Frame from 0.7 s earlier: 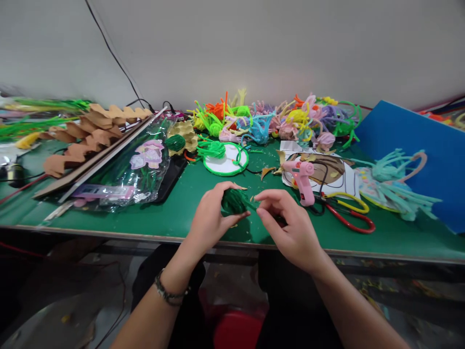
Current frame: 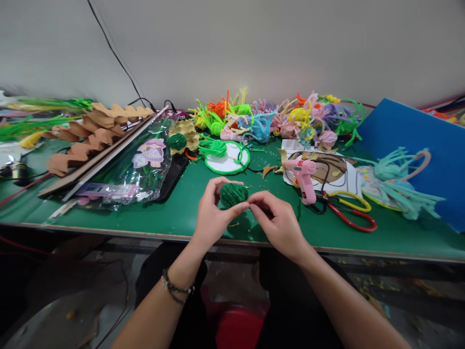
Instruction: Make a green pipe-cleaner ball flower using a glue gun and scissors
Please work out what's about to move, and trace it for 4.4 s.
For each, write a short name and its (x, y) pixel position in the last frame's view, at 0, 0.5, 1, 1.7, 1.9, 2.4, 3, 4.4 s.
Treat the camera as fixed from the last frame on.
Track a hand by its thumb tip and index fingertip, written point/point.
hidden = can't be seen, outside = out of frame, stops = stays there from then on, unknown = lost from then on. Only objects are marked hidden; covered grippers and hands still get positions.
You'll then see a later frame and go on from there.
dark green pipe-cleaner ball: (233, 195) (238, 195) (236, 194) (247, 208) (250, 209) (252, 212) (249, 213) (245, 214)
left hand: (252, 203)/(230, 185) (249, 196)/(242, 185) (241, 189)/(247, 189) (259, 219)/(256, 192) (258, 221)/(259, 194) (256, 224)/(264, 200) (256, 225)/(256, 205) (259, 221)/(241, 205)
right hand: (249, 206)/(246, 209) (246, 205)/(243, 209) (246, 208)/(247, 210) (260, 214)/(256, 195) (260, 218)/(257, 197) (260, 220)/(263, 204) (260, 217)/(257, 198) (245, 225)/(238, 204)

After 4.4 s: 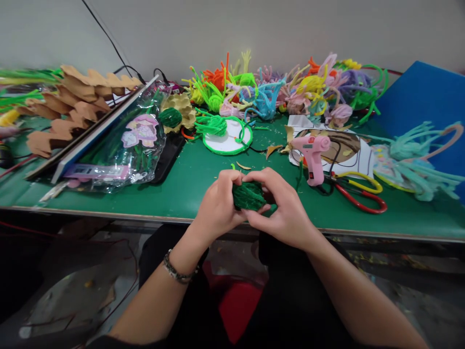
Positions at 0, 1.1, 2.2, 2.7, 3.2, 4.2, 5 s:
left hand: (264, 203)/(243, 186) (251, 198)/(241, 201) (240, 193)/(241, 210) (240, 195)/(240, 213) (248, 196)/(246, 204) (243, 196)/(250, 212) (253, 196)/(249, 199)
right hand: (248, 208)/(241, 184) (259, 203)/(266, 192) (263, 203)/(276, 197) (263, 205)/(276, 199) (265, 201)/(276, 197) (264, 202)/(274, 196) (263, 199)/(272, 198)

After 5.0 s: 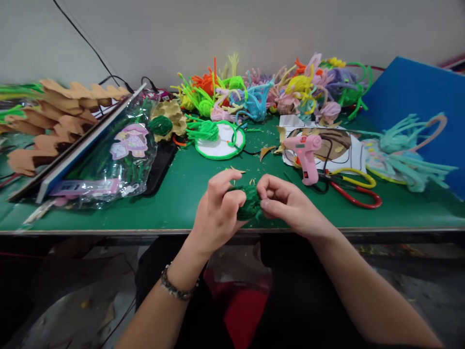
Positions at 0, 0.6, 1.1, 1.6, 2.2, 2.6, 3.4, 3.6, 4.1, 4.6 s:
dark green pipe-cleaner ball: (248, 203) (231, 188) (230, 186) (225, 185) (215, 177) (211, 177) (210, 177) (218, 179) stops
red and yellow handled scissors: (346, 183) (346, 183) (380, 184) (401, 198) (263, 202) (259, 201) (257, 197) stops
dark green pipe-cleaner strand: hidden (276, 201) (274, 204) (270, 185) (255, 165) (252, 155) (252, 155) (252, 155) (246, 165) (246, 158)
left hand: (248, 201)/(244, 206) (240, 191)/(229, 178) (239, 192)/(228, 178) (244, 190)/(215, 185) (229, 181)/(206, 181) (223, 180)/(199, 181) (222, 179)/(198, 185) (231, 184)/(209, 188) (230, 184)/(214, 186) (232, 185)/(215, 184)
right hand: (258, 204)/(267, 202) (357, 187)/(354, 174) (379, 183)/(373, 178) (365, 190)/(370, 189) (254, 212)/(261, 206) (249, 212)/(259, 205) (249, 208)/(264, 206) (242, 213)/(258, 206) (235, 206)/(258, 207) (238, 200)/(260, 211)

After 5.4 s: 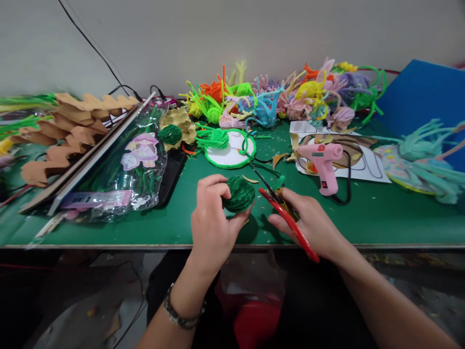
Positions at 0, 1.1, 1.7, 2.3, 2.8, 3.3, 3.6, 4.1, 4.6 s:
red and yellow handled scissors: (284, 210) (290, 221) (288, 228) stops
dark green pipe-cleaner strand: (270, 172) (271, 180) (272, 181) (274, 183) (272, 180) (273, 182) stops
left hand: (250, 200)/(233, 199) (238, 195)/(234, 174) (236, 193)/(232, 175) (240, 196)/(236, 176) (240, 195)/(232, 175) (239, 195)/(236, 175) (240, 196)/(235, 176) stops
right hand: (262, 212)/(284, 215) (278, 217)/(293, 231) (277, 226)/(287, 234) (275, 229)/(284, 233) (272, 229)/(280, 231) (270, 229)/(281, 231) (271, 231)/(283, 233) (273, 231)/(283, 233) (274, 229)/(286, 235)

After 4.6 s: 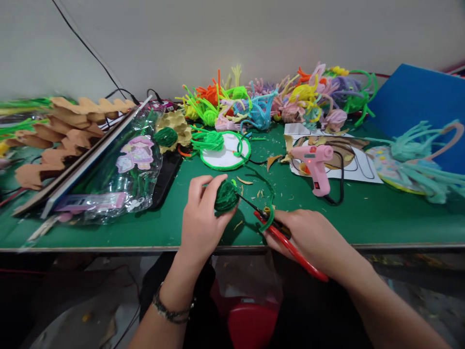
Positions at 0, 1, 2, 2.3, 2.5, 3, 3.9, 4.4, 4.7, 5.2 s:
dark green pipe-cleaner ball: (225, 197) (226, 195) (225, 196) (226, 198) (226, 199) (228, 196) (220, 188) (210, 188) (208, 186) (230, 192)
red and yellow handled scissors: (278, 231) (279, 228) (279, 219) (280, 220) (280, 221) (279, 221) (287, 192) (268, 209) (264, 207) (264, 207)
dark green pipe-cleaner strand: (267, 183) (268, 182) (265, 179) (267, 179) (266, 180) (266, 179) (259, 167) stops
left hand: (235, 197)/(228, 178) (237, 197)/(228, 177) (232, 198)/(224, 180) (229, 198)/(225, 182) (231, 198)/(227, 182) (232, 198)/(229, 181) (214, 173)/(224, 181) (200, 178)/(215, 180) (196, 175)/(208, 179) (242, 197)/(233, 180)
right hand: (267, 230)/(279, 236) (265, 230)/(275, 234) (271, 217)/(286, 225) (270, 217)/(285, 225) (269, 221)/(282, 228) (269, 224)/(277, 226) (275, 201)/(283, 185) (269, 200)/(265, 199) (282, 182)/(278, 165) (281, 180)/(274, 177)

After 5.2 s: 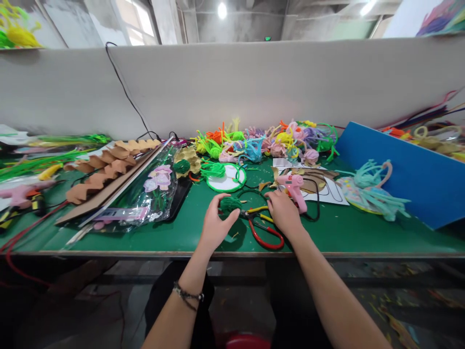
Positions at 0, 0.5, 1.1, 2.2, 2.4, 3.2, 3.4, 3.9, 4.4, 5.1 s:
dark green pipe-cleaner ball: (229, 207) (259, 249) (218, 227) (241, 191) (241, 190) (231, 188) (234, 188) (234, 182) (237, 185) (235, 189)
dark green pipe-cleaner strand: (251, 189) (251, 189) (237, 180) (287, 147) (290, 162) (264, 192) (270, 206) (249, 177) stops
left hand: (237, 210)/(231, 198) (264, 258)/(269, 243) (225, 224)/(230, 215) (251, 199)/(248, 180) (243, 197)/(244, 185) (243, 192)/(236, 181) (246, 189)/(239, 188) (245, 184)/(237, 177) (245, 193)/(238, 175) (232, 178)/(240, 185)
right hand: (268, 200)/(263, 199) (257, 204)/(253, 204) (235, 185)/(236, 178) (304, 154)/(303, 156) (312, 167)/(307, 172) (282, 174)/(280, 185) (266, 176)/(267, 189) (256, 185)/(246, 180) (250, 186)/(248, 189) (255, 185)/(253, 182)

